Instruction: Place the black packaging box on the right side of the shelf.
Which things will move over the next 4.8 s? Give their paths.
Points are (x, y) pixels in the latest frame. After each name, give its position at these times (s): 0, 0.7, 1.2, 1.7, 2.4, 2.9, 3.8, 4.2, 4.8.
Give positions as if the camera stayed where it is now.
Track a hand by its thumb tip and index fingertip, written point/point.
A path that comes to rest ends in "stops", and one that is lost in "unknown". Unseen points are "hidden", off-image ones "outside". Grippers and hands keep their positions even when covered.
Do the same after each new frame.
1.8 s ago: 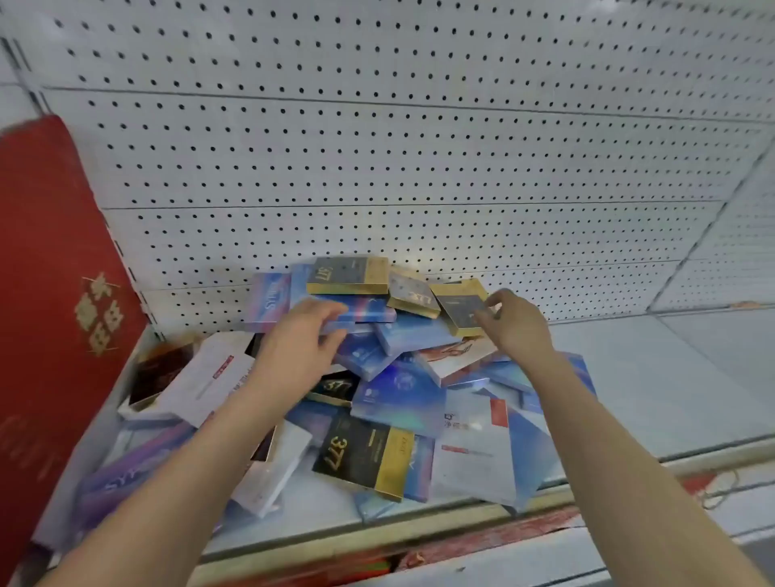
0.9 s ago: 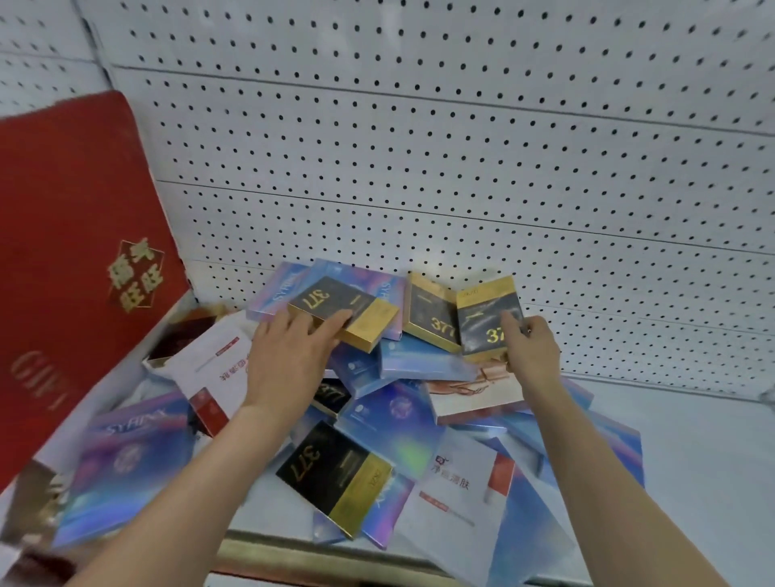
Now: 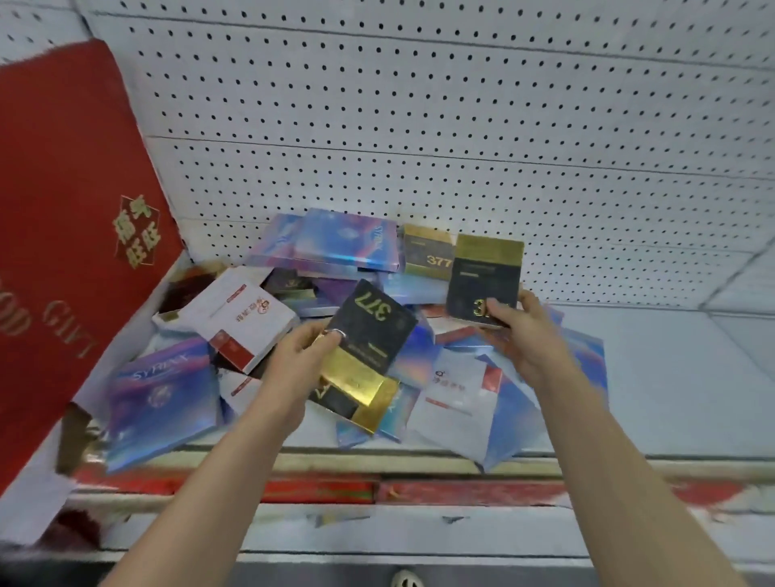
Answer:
black and gold 377 box: (363, 340) (542, 452) outside outside outside outside outside outside outside
black and gold 377 box: (484, 280) (656, 423) outside outside outside outside outside outside outside
left hand: (340, 334)/(345, 327) (519, 428)/(518, 417) outside outside outside outside outside outside outside
right hand: (486, 304)/(495, 294) (697, 441)/(674, 443) outside outside outside outside outside outside outside

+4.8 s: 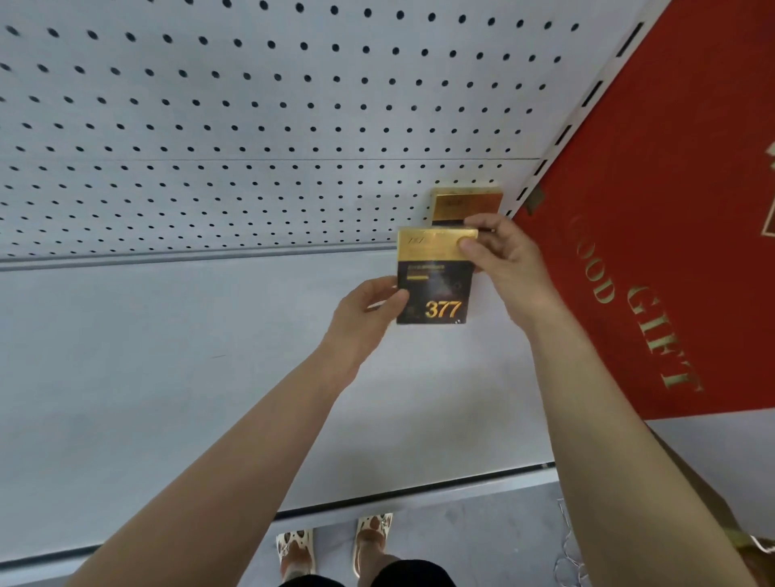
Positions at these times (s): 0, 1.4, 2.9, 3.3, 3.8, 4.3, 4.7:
black and gold 377 box: (435, 275) (451, 244) stops
left hand: (403, 291)/(397, 279) outside unknown
right hand: (465, 245)/(467, 227) (165, 427)/(153, 412) outside unknown

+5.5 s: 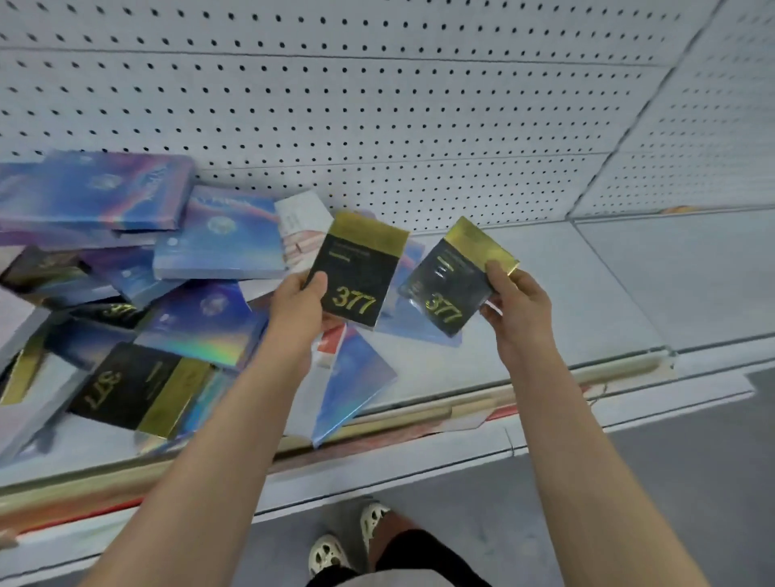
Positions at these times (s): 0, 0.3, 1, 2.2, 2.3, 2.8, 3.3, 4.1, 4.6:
black and gold 377 box: (358, 269) (443, 302) outside outside outside outside outside outside outside
black and gold 377 box: (459, 276) (551, 330) outside outside outside outside outside outside outside
left hand: (318, 274)/(328, 273) (422, 311)/(422, 307) (751, 334)/(744, 347) outside outside outside outside outside outside
right hand: (488, 267)/(488, 270) (591, 316)/(581, 318) outside outside outside outside outside outside outside

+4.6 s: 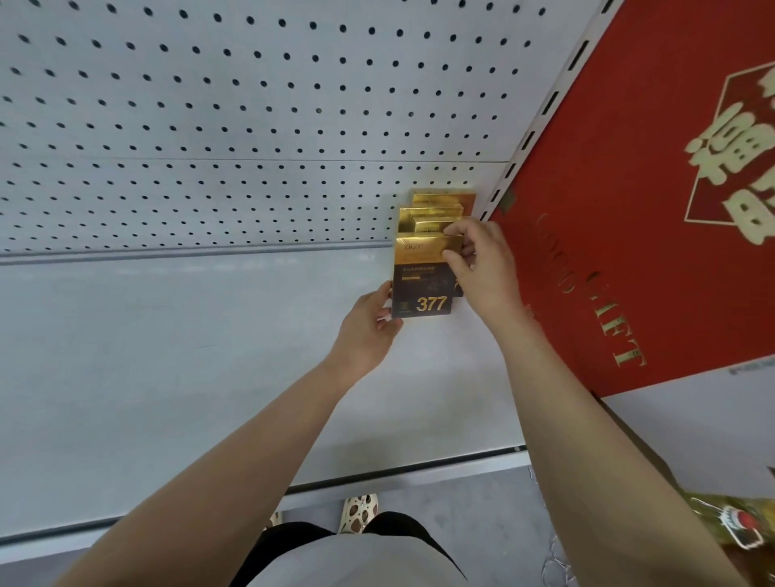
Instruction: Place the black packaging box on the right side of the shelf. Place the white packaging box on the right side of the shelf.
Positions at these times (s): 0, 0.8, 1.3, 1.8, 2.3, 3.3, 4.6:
left hand: (395, 315)/(398, 280) (21, 450)/(37, 417) outside outside unknown
right hand: (447, 255)/(445, 234) (193, 352)/(186, 345) outside outside outside outside unknown

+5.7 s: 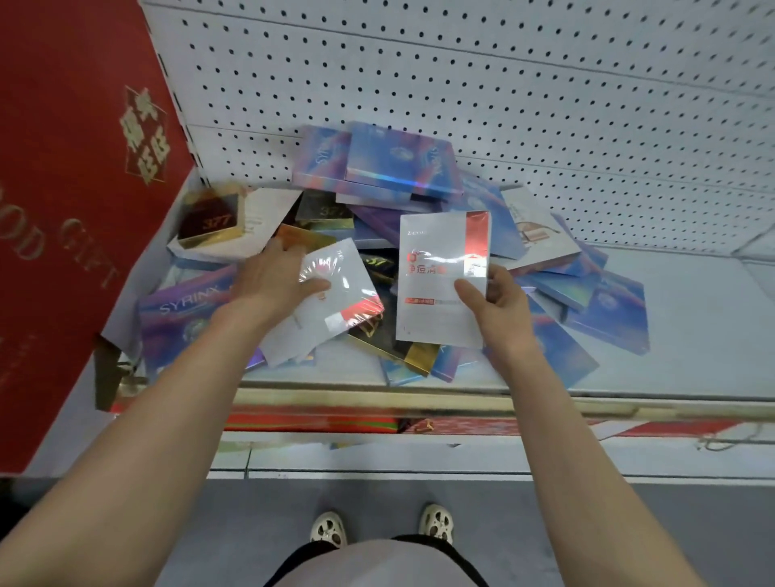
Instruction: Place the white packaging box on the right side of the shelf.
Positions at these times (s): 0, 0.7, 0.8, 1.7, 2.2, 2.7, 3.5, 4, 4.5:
white box with red corner: (442, 278) (664, 378) (733, 413) outside outside outside outside outside outside
white box with red corner: (317, 300) (492, 323) (537, 341) outside outside outside outside outside outside
left hand: (329, 278)/(306, 254) (509, 301)/(502, 309) (567, 325)/(553, 329) outside outside outside outside outside outside
right hand: (457, 282)/(466, 272) (692, 376)/(672, 376) (761, 414)/(738, 408) outside outside outside outside outside outside

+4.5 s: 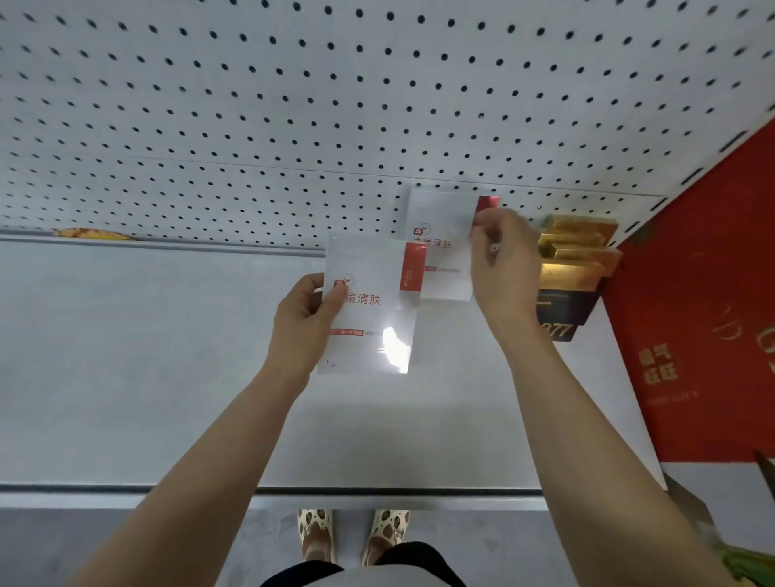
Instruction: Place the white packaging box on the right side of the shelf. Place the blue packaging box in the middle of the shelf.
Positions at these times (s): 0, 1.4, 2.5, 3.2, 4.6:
white box with red corner: (448, 242) (459, 205) hidden hidden hidden
white box with red corner: (372, 304) (421, 261) hidden hidden hidden
left hand: (341, 284)/(342, 281) (332, 325)/(337, 303) outside outside outside
right hand: (480, 227)/(482, 213) (426, 254)/(428, 224) outside outside outside

